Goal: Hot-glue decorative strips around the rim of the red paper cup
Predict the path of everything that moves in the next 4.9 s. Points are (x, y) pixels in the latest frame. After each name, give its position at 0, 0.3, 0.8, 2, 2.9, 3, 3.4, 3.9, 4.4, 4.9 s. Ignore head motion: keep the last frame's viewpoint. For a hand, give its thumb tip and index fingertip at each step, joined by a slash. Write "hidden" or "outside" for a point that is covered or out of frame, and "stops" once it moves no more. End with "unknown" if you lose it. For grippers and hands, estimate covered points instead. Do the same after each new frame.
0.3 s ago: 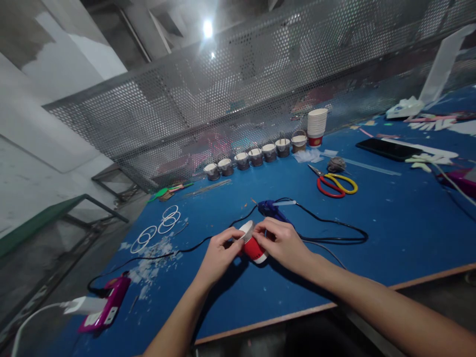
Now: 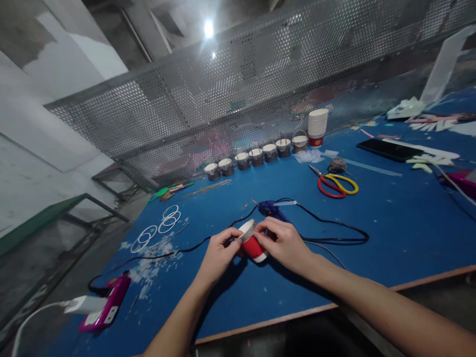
red paper cup: (253, 244) (247, 230) (246, 230) (239, 227) stops
blue hot glue gun: (272, 210) (272, 210) (272, 210) (268, 238) (267, 241) (267, 241) (269, 234) stops
long gray decorative strip: (322, 247) (323, 248) (257, 252) (247, 248) hidden hidden hidden hidden hidden hidden
left hand: (244, 239)/(246, 245) (243, 237)/(244, 236) (238, 234)/(239, 237) (233, 233)/(235, 233) (233, 234)/(235, 238) (233, 234)/(235, 238) (232, 236)/(234, 239) (232, 235)/(236, 234) stops
right hand: (258, 233)/(256, 239) (256, 237)/(254, 245) (266, 248)/(256, 246) (262, 244)/(268, 246) (264, 244)/(268, 248) (264, 244)/(268, 247) (264, 241)/(270, 246) (264, 237)/(274, 243) stops

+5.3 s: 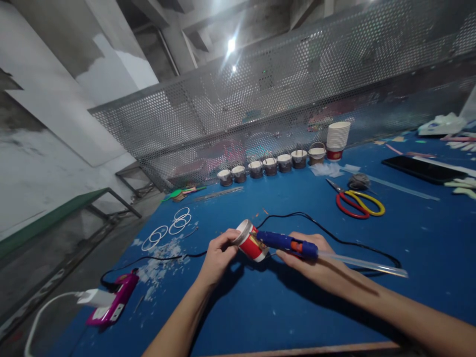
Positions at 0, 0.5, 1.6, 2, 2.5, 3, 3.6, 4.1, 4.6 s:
red paper cup: (251, 242) (252, 243) (256, 237) (251, 242) (239, 235) (241, 231) (240, 232) (244, 227) (248, 237)
blue hot glue gun: (288, 246) (288, 243) (278, 266) (285, 245) (301, 210) (281, 189) (277, 201) stops
long gray decorative strip: hidden hidden (259, 274) (281, 275) (312, 278) (306, 277) (309, 289) (330, 300) (329, 296)
left hand: (239, 246)/(245, 245) (238, 248)/(243, 246) (244, 247)/(250, 245) (240, 246)/(246, 244) (228, 240)/(232, 232) (229, 237)/(234, 228) (234, 238)/(239, 229) (245, 240)/(252, 235) (248, 241)/(256, 240)
right hand: (279, 249)/(292, 259) (280, 249)/(293, 259) (274, 269)/(280, 268) (278, 249)/(287, 257) (291, 216)/(303, 229) (274, 192)/(278, 195) (288, 195)/(297, 192) (249, 248)/(253, 233) (256, 250)/(261, 248)

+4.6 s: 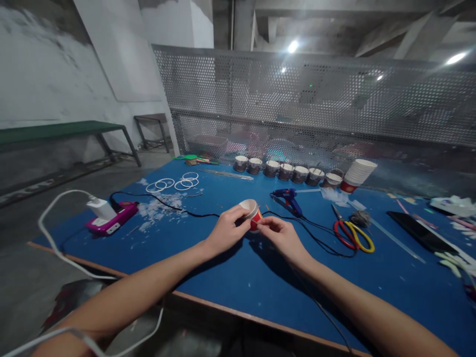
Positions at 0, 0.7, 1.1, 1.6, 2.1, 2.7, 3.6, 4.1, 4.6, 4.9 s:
red paper cup: (251, 215) (256, 232) (255, 233) (255, 233) (257, 230) (256, 233) (256, 233) (254, 218) (251, 216) (251, 212)
long gray decorative strip: (305, 286) (311, 295) (311, 294) (311, 294) (311, 294) (309, 291) (308, 291) (297, 276) (292, 272) (288, 268)
left hand: (250, 219)/(256, 221) (254, 225)/(258, 231) (255, 227)/(257, 232) (256, 226)/(259, 228) (252, 229)/(253, 232) (255, 226)/(254, 230) (253, 229)/(254, 232) (248, 219)/(247, 222) (246, 217)/(245, 219) (246, 213)/(246, 215)
right hand: (256, 227)/(258, 229) (263, 223)/(261, 228) (263, 225)/(262, 229) (262, 225)/(262, 230) (263, 224)/(263, 230) (263, 224)/(263, 230) (264, 224)/(263, 231) (315, 192)/(307, 205) (286, 201)/(289, 201) (282, 195)/(285, 199)

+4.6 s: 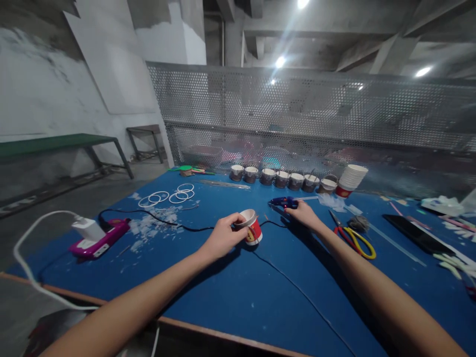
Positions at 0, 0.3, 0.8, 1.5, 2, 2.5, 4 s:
blue hot glue gun: (285, 205) (285, 200) (286, 234) (279, 240) (279, 240) (275, 244) (285, 237)
right hand: (285, 209)/(288, 209) (281, 204)/(284, 207) (276, 237)/(283, 245) (273, 242)/(277, 249) (273, 243)/(276, 250) (272, 245)/(276, 253) (280, 240)/(285, 250)

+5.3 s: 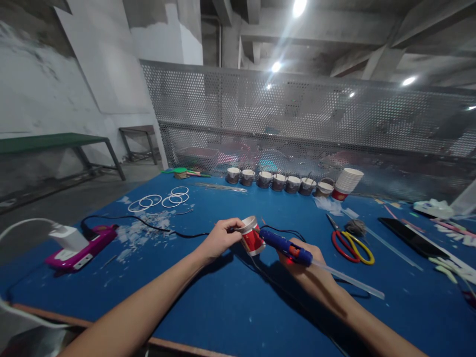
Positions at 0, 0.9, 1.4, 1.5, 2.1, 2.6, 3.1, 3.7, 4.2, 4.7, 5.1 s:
red paper cup: (251, 236) (250, 239) (249, 235) (250, 234) (246, 229) (249, 231) (253, 239) (253, 247) (255, 239) (255, 245) (255, 248)
blue hot glue gun: (286, 248) (291, 240) (311, 214) (314, 212) (309, 219) stops
long gray decorative strip: (292, 300) (295, 300) (288, 303) (288, 304) (287, 296) (291, 298) (296, 305) (298, 309) (297, 307) (299, 309) (299, 310)
left hand: (241, 237)/(245, 238) (238, 237)/(241, 237) (238, 234)/(241, 233) (239, 234)/(243, 232) (240, 227)/(243, 229) (247, 233)/(250, 238) (253, 240)/(256, 244) (252, 240)/(256, 243) (249, 237)/(251, 243) (250, 246)/(256, 247) (253, 243)/(255, 249)
right hand: (281, 251)/(289, 262) (284, 246)/(292, 253) (305, 222)/(301, 225) (309, 218)/(308, 221) (316, 235)/(331, 241) (250, 243)/(256, 247) (258, 235)/(261, 244) (262, 236)/(264, 242) (263, 237)/(262, 240) (263, 238)/(262, 246) (263, 240)/(262, 247)

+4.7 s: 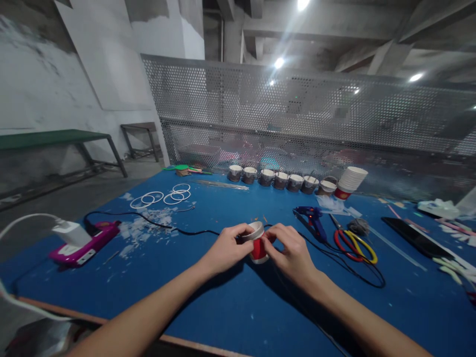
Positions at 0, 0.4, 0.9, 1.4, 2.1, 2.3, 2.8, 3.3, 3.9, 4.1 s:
red paper cup: (257, 243) (257, 246) (256, 247) (257, 242) (256, 244) (252, 234) (248, 224) stops
blue hot glue gun: (311, 219) (311, 219) (311, 219) (311, 219) (311, 219) (311, 219) (311, 219) (299, 225) (276, 236) (273, 239)
long gray decorative strip: (301, 307) (302, 308) (302, 307) (303, 303) (305, 306) (298, 295) (293, 295) (292, 292) (291, 295) (292, 296)
left hand: (252, 244)/(258, 244) (255, 241)/(257, 247) (251, 242)/(254, 248) (252, 236)/(255, 243) (256, 241)/(257, 245) (248, 232)/(249, 238) (242, 224)/(244, 228) (242, 227)/(243, 230) stops
right hand: (266, 236)/(264, 244) (265, 238)/(265, 245) (264, 237)/(265, 244) (269, 230)/(269, 238) (263, 237)/(265, 245) (277, 226)/(276, 230) (359, 209)/(354, 205) unknown

